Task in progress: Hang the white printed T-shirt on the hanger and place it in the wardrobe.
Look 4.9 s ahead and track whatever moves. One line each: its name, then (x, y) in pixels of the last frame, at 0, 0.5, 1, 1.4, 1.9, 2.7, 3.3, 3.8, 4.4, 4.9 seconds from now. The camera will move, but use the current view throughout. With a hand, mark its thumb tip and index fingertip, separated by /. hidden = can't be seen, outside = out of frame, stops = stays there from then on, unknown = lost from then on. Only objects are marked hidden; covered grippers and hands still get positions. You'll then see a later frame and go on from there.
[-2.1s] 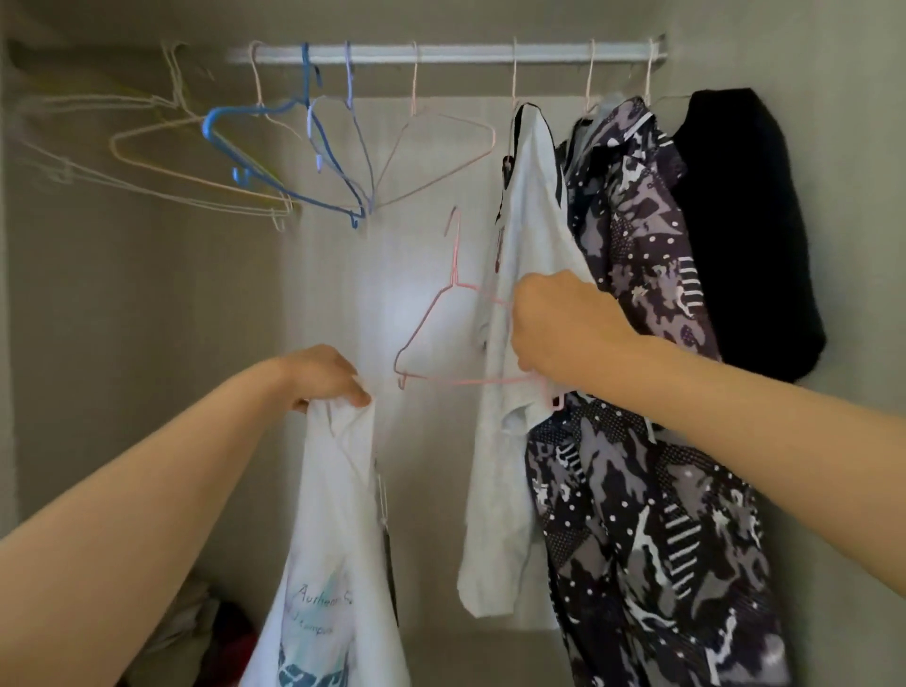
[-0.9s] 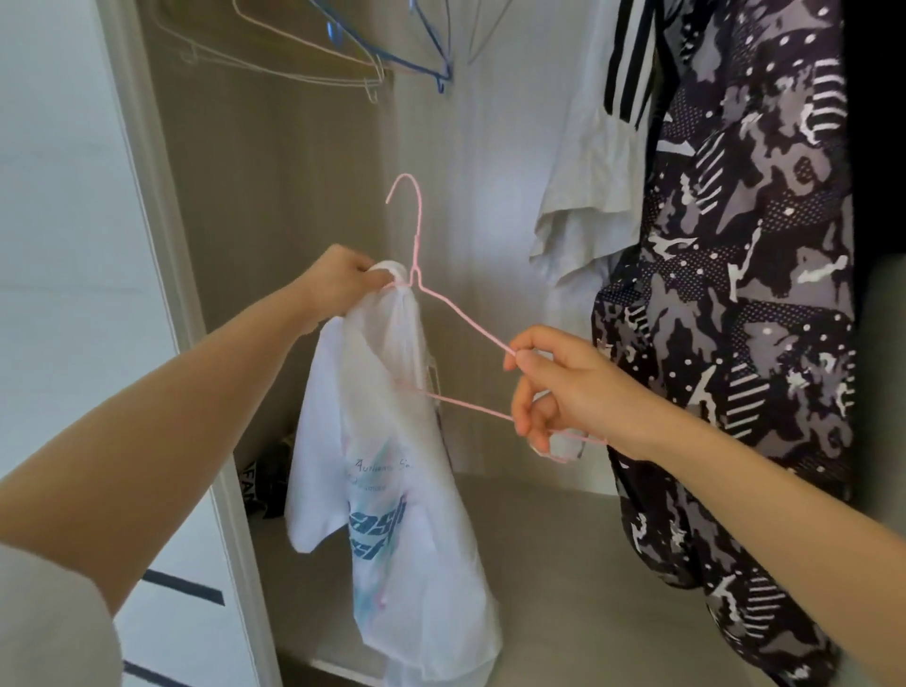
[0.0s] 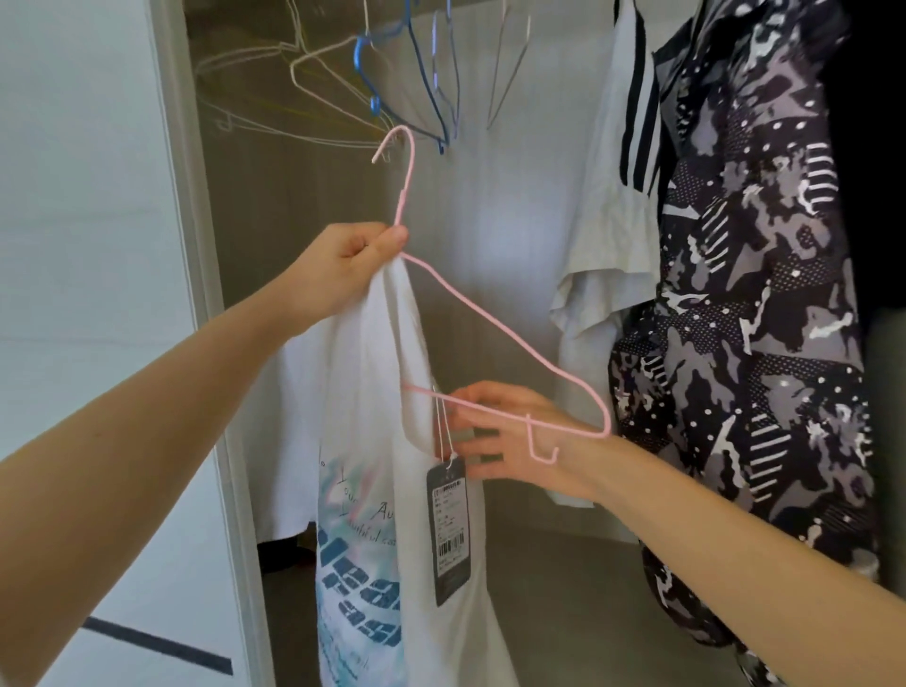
white printed T-shirt: (389, 510) (381, 509) (383, 504) (426, 478) (446, 462) (478, 470) (490, 460) (457, 437) (461, 429) (509, 428)
pink wire hanger: (446, 297) (431, 290) (425, 278) (415, 290) (429, 259) (441, 207) (433, 211) (405, 195) (445, 188) (524, 156)
left hand: (402, 233)/(372, 266) (392, 231)/(349, 279) (377, 229)/(335, 285) (385, 254)/(349, 290) (399, 226)/(378, 273) (430, 172)/(408, 228) (404, 180)/(375, 242) (364, 171)/(348, 228) (422, 156)/(391, 215) (433, 200)/(389, 229)
right hand: (455, 418)/(440, 413) (477, 379)/(455, 399) (477, 499)/(465, 491) (560, 400)/(578, 407) (536, 306)/(500, 290) (488, 203)/(519, 240) (529, 188)/(547, 226) (583, 225)/(575, 227) (561, 212)/(543, 214) (594, 177)/(575, 191)

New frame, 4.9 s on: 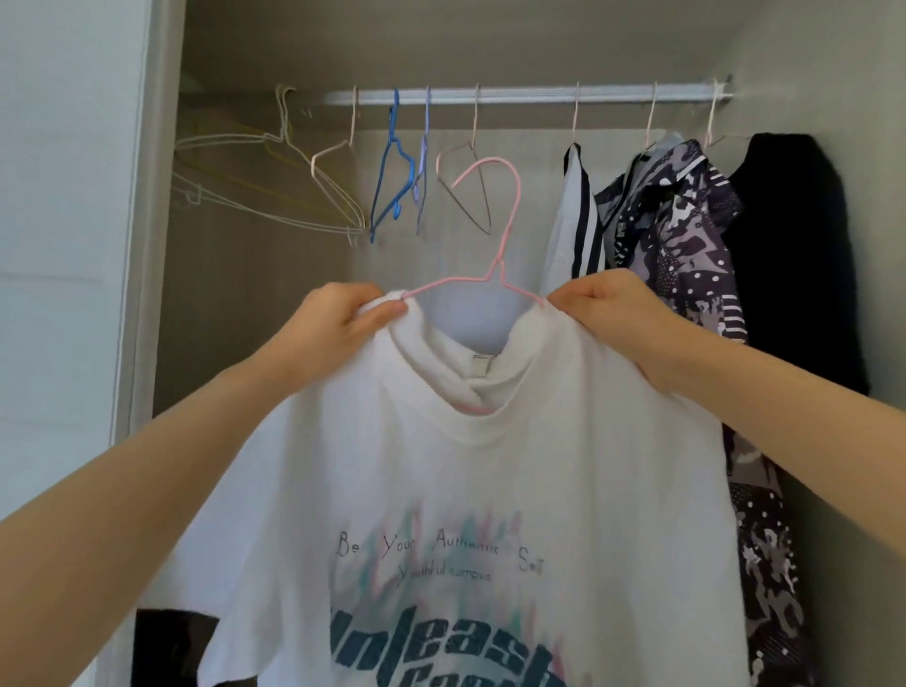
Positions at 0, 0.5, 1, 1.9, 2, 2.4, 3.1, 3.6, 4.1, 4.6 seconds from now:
white printed T-shirt: (460, 545) (429, 521) (440, 482) (549, 395) (527, 383) (479, 371) (476, 358) (471, 388) (452, 405) (479, 390)
pink wire hanger: (493, 280) (453, 253) (441, 228) (537, 156) (532, 148) (522, 105) (509, 144) stops
left hand: (401, 302)/(354, 324) (334, 274)/(323, 294) (346, 270)/(343, 282) (526, 257)/(537, 241) (518, 229)/(532, 212) (497, 274)/(485, 220) (488, 272)/(483, 270) (476, 337)/(467, 335) (421, 390)/(422, 365) (344, 472)/(339, 446)
right hand: (551, 300)/(535, 311) (560, 308)/(592, 346) (573, 256)/(559, 286) (558, 148)/(556, 162) (534, 137)/(541, 143) (506, 143)/(512, 143) (501, 175)/(501, 173) (484, 245)/(500, 202) (469, 335)/(467, 290) (403, 472)/(392, 421)

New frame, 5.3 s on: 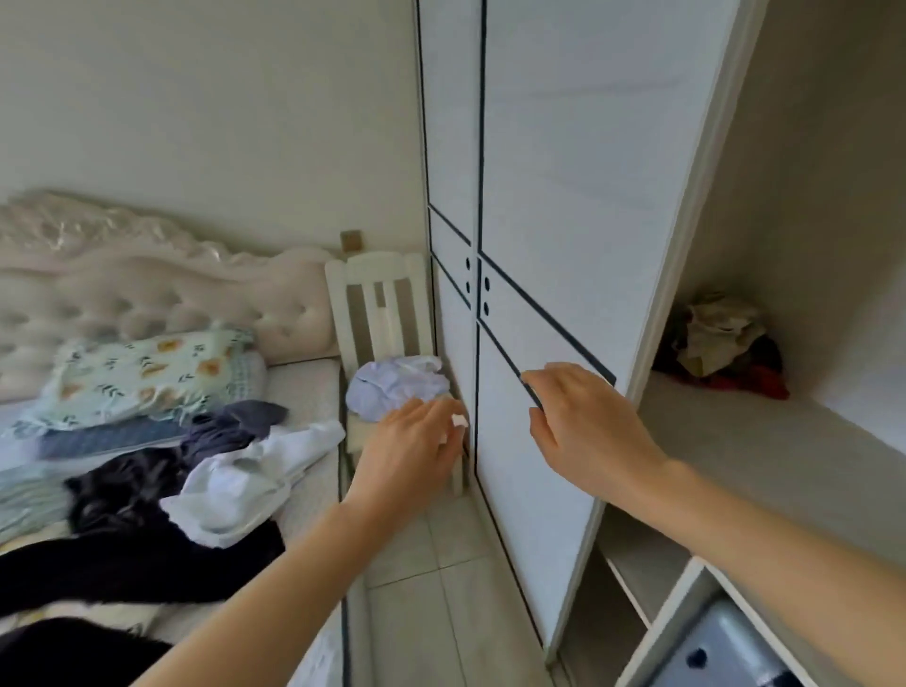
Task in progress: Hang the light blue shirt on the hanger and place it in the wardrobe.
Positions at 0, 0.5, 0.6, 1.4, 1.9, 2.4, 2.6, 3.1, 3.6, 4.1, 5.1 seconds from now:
light blue shirt: (396, 385) (396, 385) (396, 385) (396, 385) (396, 385) (396, 385) (396, 385) (394, 389) (389, 364) (384, 322) (370, 265)
left hand: (457, 428)/(460, 420) (334, 457)/(336, 454) (332, 454)/(334, 451) (354, 372)/(353, 376) (358, 367)/(358, 370) (373, 379)/(377, 379) (375, 382)/(380, 376) (383, 398)/(388, 395) (379, 366)/(379, 370) (365, 308)/(368, 310) (358, 212)/(363, 210)
right hand: (537, 412)/(532, 385) (416, 434)/(413, 416) (411, 423)/(410, 408) (417, 351)/(416, 353) (414, 347)/(416, 350) (415, 362)/(419, 362) (417, 376)/(422, 375) (423, 400)/(424, 403) (410, 356)/(409, 358) (396, 300)/(396, 300) (389, 216)/(388, 215)

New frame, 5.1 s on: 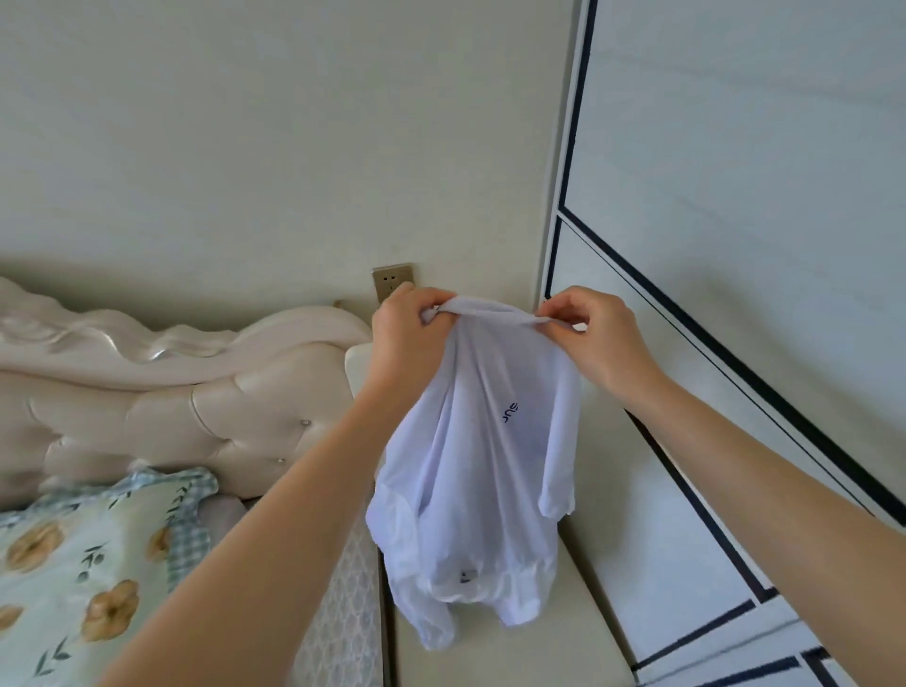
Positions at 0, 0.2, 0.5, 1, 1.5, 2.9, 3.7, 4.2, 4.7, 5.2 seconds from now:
light blue shirt: (478, 460) (464, 459) (462, 460) (493, 457) (598, 565) outside hidden hidden hidden hidden
left hand: (444, 310)/(459, 300) (461, 273)/(475, 266) (457, 247)/(479, 242) (483, 222)/(510, 218) (525, 298)/(547, 286) outside unknown
right hand: (540, 321)/(538, 319) (555, 324)/(556, 318) (563, 404)/(570, 400) (563, 473)/(586, 492) (687, 415)/(716, 455) outside unknown

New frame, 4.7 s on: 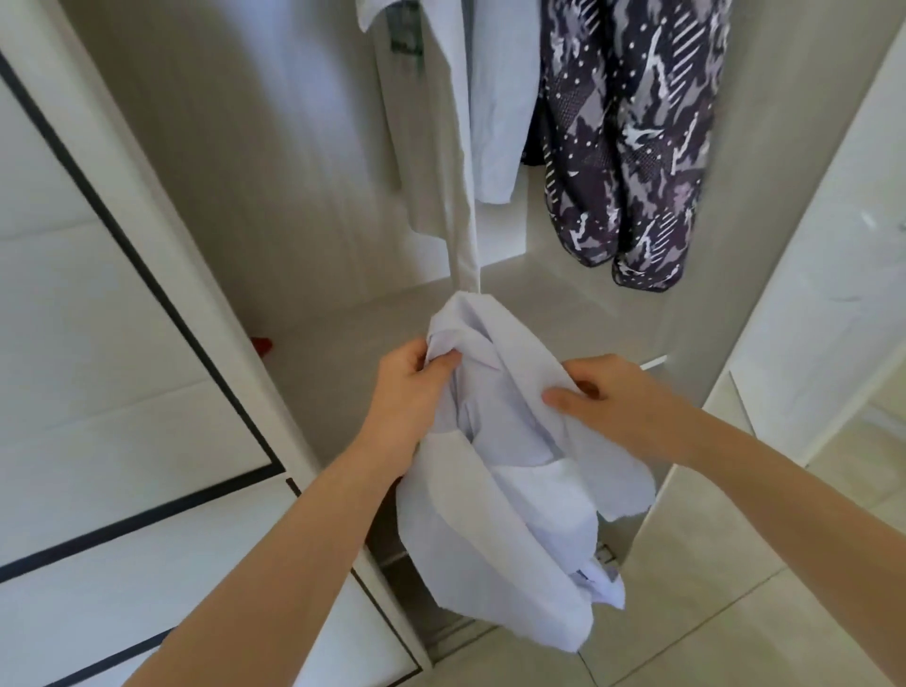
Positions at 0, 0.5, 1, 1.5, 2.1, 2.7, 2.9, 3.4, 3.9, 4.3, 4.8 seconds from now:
light blue shirt: (510, 475) (489, 368) (457, 352) (487, 360) (543, 375) (496, 389) (491, 395) (484, 367) (518, 321) (509, 324) (515, 311)
left hand: (453, 350)/(457, 368) (449, 195)/(464, 194) (423, 230)/(438, 232) (385, 302)/(375, 275) (454, 303)/(454, 307) (412, 217)/(406, 247) (391, 209)/(381, 251) (334, 210)/(340, 244) (445, 270)/(444, 264) (469, 231)/(428, 198) (407, 105)/(390, 132)
right hand: (547, 390)/(579, 410) (590, 322)/(558, 293) (488, 300)/(488, 282) (494, 234)/(510, 240) (475, 248)/(492, 239) (486, 247)/(486, 235) (493, 264)/(515, 256) (502, 287)/(527, 302) (492, 91)/(479, 95) (471, 70)/(474, 66) (537, 115)/(531, 105)

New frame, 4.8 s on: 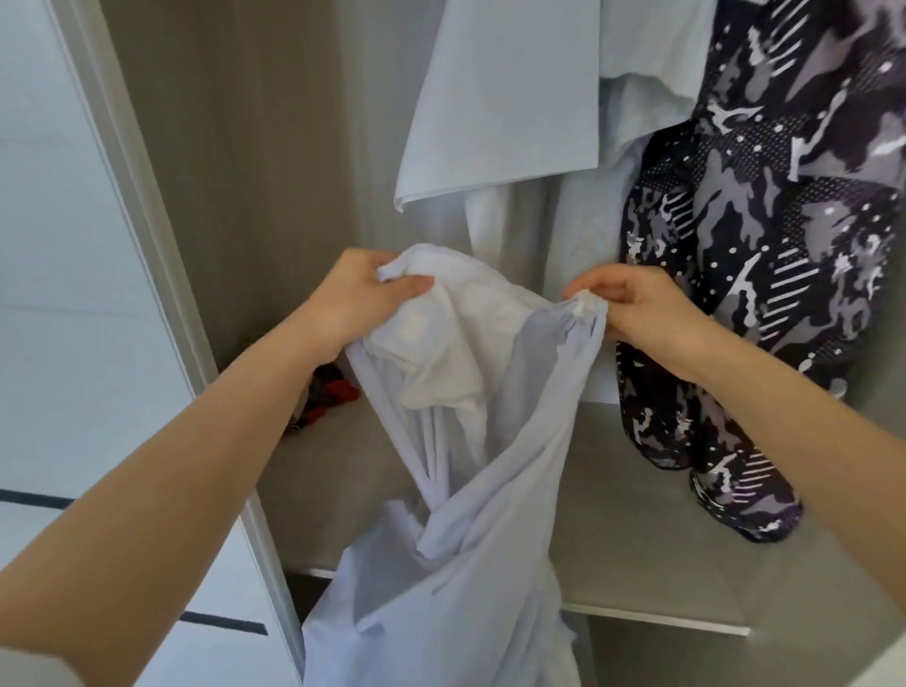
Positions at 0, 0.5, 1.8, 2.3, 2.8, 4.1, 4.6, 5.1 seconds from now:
light blue shirt: (467, 496) (473, 509) (492, 491) (497, 452) (448, 410) (445, 236) (495, 168) (568, 182)
left hand: (430, 276)/(419, 290) (500, 216)/(480, 227) (486, 347)/(502, 388) (385, 305)/(395, 312) (452, 152)/(448, 169) outside (429, 77)/(397, 59) (377, 124)/(345, 190)
right hand: (574, 308)/(562, 299) (504, 363)/(482, 375) (541, 225)/(533, 229) (583, 216)/(577, 236) (458, 209)/(468, 228) (464, 102)/(481, 96) outside outside

